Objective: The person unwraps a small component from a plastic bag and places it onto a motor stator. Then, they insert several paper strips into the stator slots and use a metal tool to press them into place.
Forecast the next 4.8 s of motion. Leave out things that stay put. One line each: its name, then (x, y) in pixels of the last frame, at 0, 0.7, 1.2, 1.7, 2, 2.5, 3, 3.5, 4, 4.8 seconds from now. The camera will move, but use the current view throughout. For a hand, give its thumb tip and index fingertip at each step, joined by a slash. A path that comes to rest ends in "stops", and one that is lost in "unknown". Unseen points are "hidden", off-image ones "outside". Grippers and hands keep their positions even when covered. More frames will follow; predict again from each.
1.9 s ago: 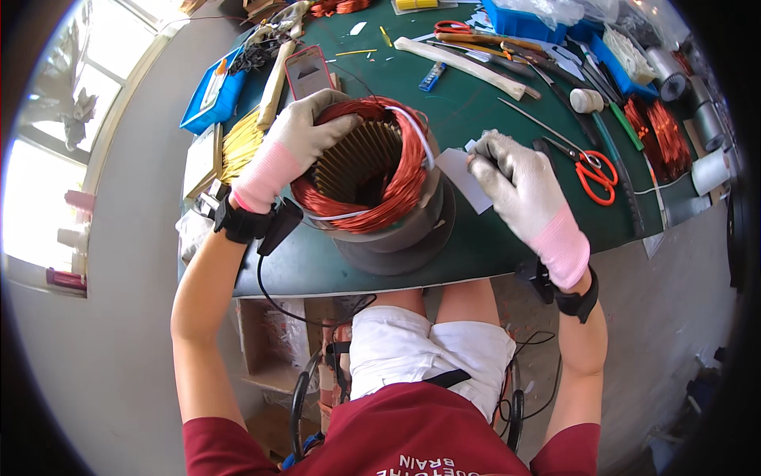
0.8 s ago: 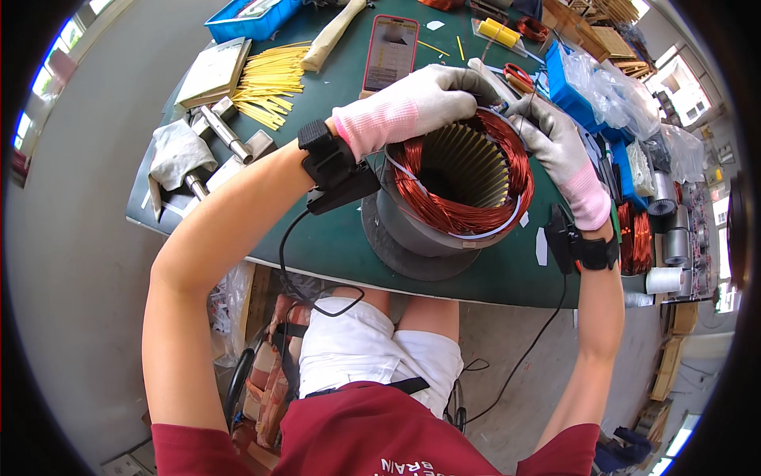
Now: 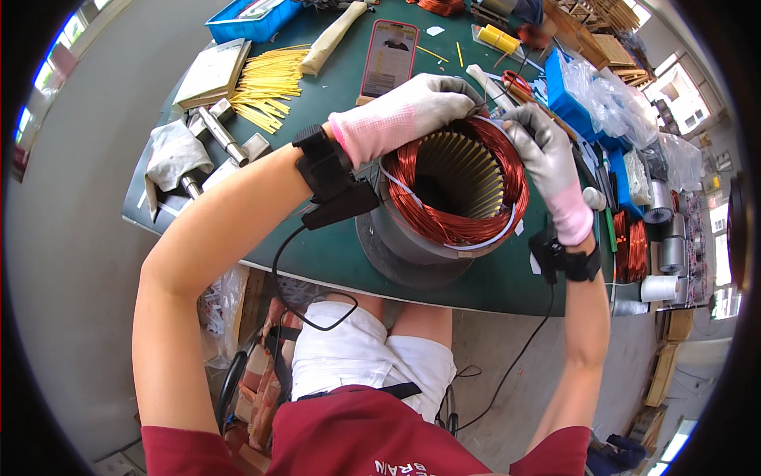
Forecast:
white paper strip: (498, 126) (496, 123) (491, 111) (494, 123) (496, 119) (497, 116) (480, 113) (488, 114) (501, 121) hidden
left hand: (471, 109)/(483, 118) (473, 105)/(482, 113) (482, 99)/(485, 111) (483, 106)/(486, 114) (486, 106)/(489, 110) (488, 103)/(492, 109) (470, 102)/(472, 101) (481, 109)/(490, 112) (479, 110)/(488, 115) (383, 99)/(389, 80)
right hand: (509, 124)/(503, 127) (513, 133)/(505, 131) (501, 116)/(497, 113) (511, 133)/(498, 128) (506, 127)/(495, 124) (506, 132)/(497, 128) (492, 119)/(488, 109) (501, 130)/(498, 126) (515, 127)/(501, 119) (458, 92)/(446, 87)

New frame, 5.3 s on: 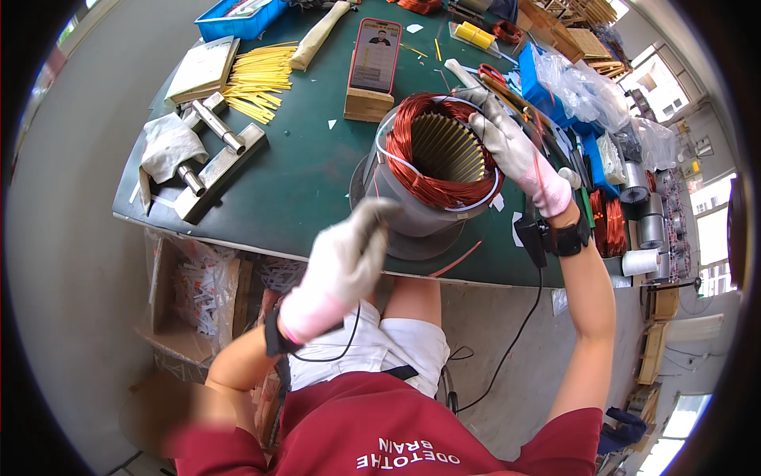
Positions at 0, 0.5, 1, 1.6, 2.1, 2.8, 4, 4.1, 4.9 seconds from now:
motor stator with copper windings: (436, 162) (432, 169) (429, 167) (438, 171) (440, 171) (436, 170) (411, 172) stops
white paper strip: hidden (251, 227) (366, 231) (395, 166) (392, 157) (395, 158) (383, 96) (383, 94) (397, 88)
left hand: (374, 228)/(389, 211) (255, 237)/(244, 213) (350, 236)/(354, 202) (370, 168)/(368, 165) (353, 147)/(365, 168) (379, 155)/(368, 164) (395, 93)/(391, 93) (397, 92)/(392, 91) (397, 87)/(393, 86)
right hand: (474, 112)/(457, 96) (498, 111)/(495, 112) (445, 127)/(438, 104) (462, 81)/(442, 93) (463, 82)/(447, 96) (469, 100)/(456, 114) (429, 81)/(419, 95) (430, 80)/(419, 95) (435, 75)/(410, 78)

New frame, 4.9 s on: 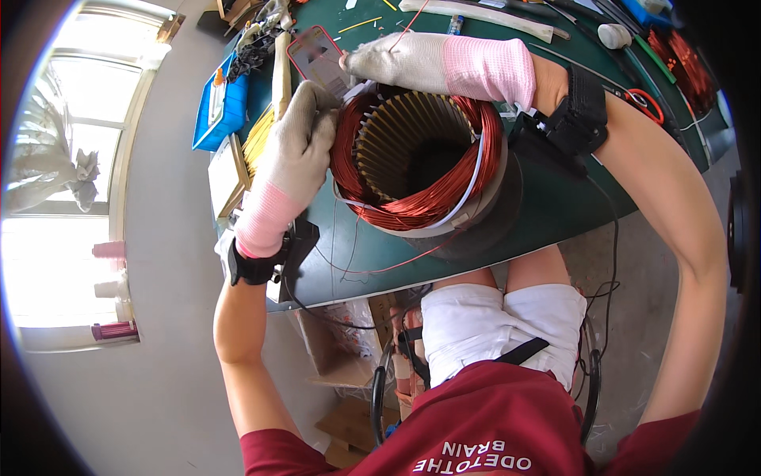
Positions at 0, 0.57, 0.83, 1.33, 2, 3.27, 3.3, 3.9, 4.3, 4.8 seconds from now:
white paper strip: (595, 152) (595, 152) (595, 152) (595, 152) (595, 152) (588, 136) (590, 137) (595, 211) (570, 179) (514, 166)
white paper strip: hidden hidden hidden hidden hidden (532, 111) (532, 111) (535, 164) (521, 254) (310, 236)
left hand: (326, 113)/(328, 110) (329, 114)/(337, 113) (325, 103)/(333, 101) (312, 123)/(320, 118) (315, 122)/(323, 115) (486, 388)/(519, 360) (522, 367)/(547, 334) (561, 242)/(560, 198) (505, 270)/(513, 254) (317, 235)/(295, 200)
right hand: (344, 69)/(345, 80) (360, 91)/(340, 89) (359, 87)/(341, 89) (356, 86)/(343, 89) (353, 87)/(337, 80) (586, 167)/(592, 139) (585, 177)/(593, 147) (604, 216)/(603, 205) (572, 172)/(568, 164) (519, 153)/(511, 149)

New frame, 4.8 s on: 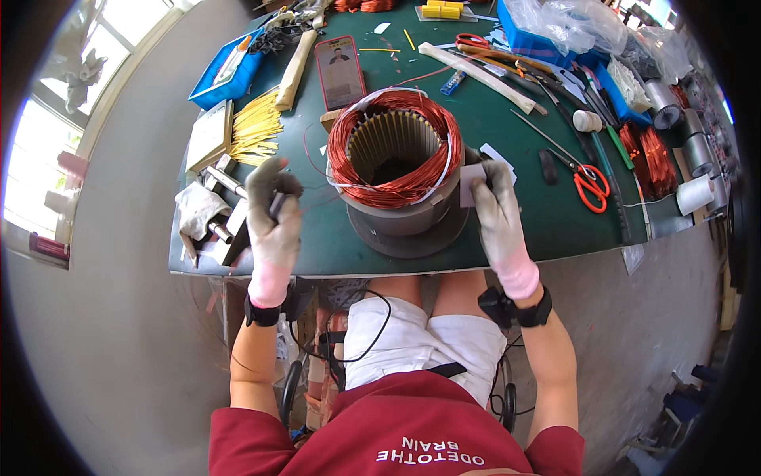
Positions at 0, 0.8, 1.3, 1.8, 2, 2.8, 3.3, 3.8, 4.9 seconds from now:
motor stator with copper windings: (396, 158) (400, 165) (392, 165) (383, 169) (392, 168) (421, 172) (424, 171) (430, 173) (433, 172)
white paper strip: (472, 186) (533, 103) (543, 116) (490, 188) (478, 162) (428, 105) (418, 105) (412, 105) (402, 109)
left hand: (288, 202)/(282, 164) (364, 96)/(385, 93) (372, 126)/(372, 108) (374, 118)/(376, 95) (371, 122)/(363, 105) (400, 93)/(414, 97) (407, 94)/(423, 99) (406, 89)/(424, 96) (418, 85)/(429, 94)
right hand: (477, 182)/(472, 178) (540, 90)/(522, 81) (547, 117)/(550, 110) (488, 172)/(488, 171) (470, 137)/(472, 140) (457, 102)/(459, 102) (455, 100)/(455, 97) (460, 98)/(451, 87) (461, 92)/(454, 93)

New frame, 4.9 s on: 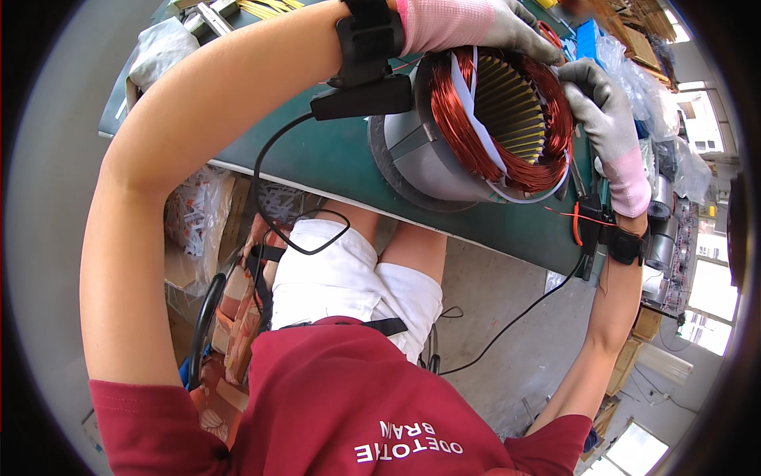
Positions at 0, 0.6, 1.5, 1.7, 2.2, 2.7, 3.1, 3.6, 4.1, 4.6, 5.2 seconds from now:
white paper strip: (555, 71) (533, 47) (549, 64) (549, 66) (547, 61) (537, 57) (531, 56) (536, 54) (540, 65) stops
left hand: (558, 56)/(552, 68) (544, 46)/(544, 47) (537, 43)/(537, 56) (534, 44)/(537, 57) (530, 40)/(527, 52) (528, 38)/(526, 50) (525, 40)/(527, 56) (542, 47)/(530, 54) (544, 52)/(537, 60) (533, 39)/(527, 43) (522, 48)/(516, 43)
right hand: (567, 86)/(554, 78) (544, 61)/(540, 47) (563, 80)/(553, 80) (566, 82)/(558, 78) (567, 70)/(559, 70) (561, 68)/(553, 66) (555, 71)/(552, 58) (550, 66)/(545, 46) (557, 81)/(547, 72) (577, 70)/(571, 58) (579, 178)/(584, 168)

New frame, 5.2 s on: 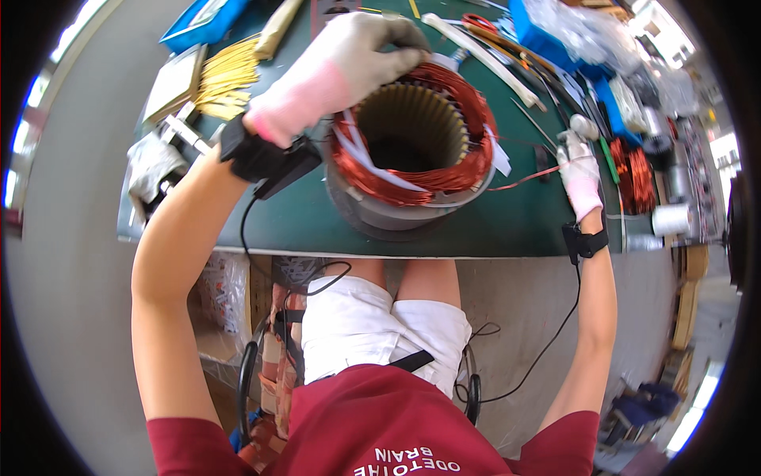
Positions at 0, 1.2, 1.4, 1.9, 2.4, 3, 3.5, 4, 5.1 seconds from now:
motor stator with copper windings: (410, 145) (389, 130) (381, 121) (379, 114) (385, 120) (387, 114) (384, 118) (389, 134) (408, 134)
white paper strip: hidden (367, 89) (344, 67) (342, 48) (352, 55) (353, 52) (344, 54) (352, 55) (372, 13)
long metal tool with ring handles: hidden (612, 191) (626, 222) (544, 237) (578, 210) (586, 186) (569, 216) (460, 121) (460, 38)
left hand: (417, 59)/(416, 55) (344, 76)/(345, 86) (331, 37)/(342, 56) (338, 19)/(334, 54) (345, 23)/(347, 54) (343, 30)/(362, 19) (332, 28)/(346, 41) (342, 26)/(354, 44) (352, 5)/(350, 12)
right hand: (561, 149)/(562, 138) (633, 192)/(606, 185) (646, 220)/(632, 183) (528, 203)/(504, 202) (540, 175)/(513, 179) (527, 158)/(508, 165) (528, 179)/(509, 183) (457, 55)/(444, 65) (468, 69)/(473, 86)

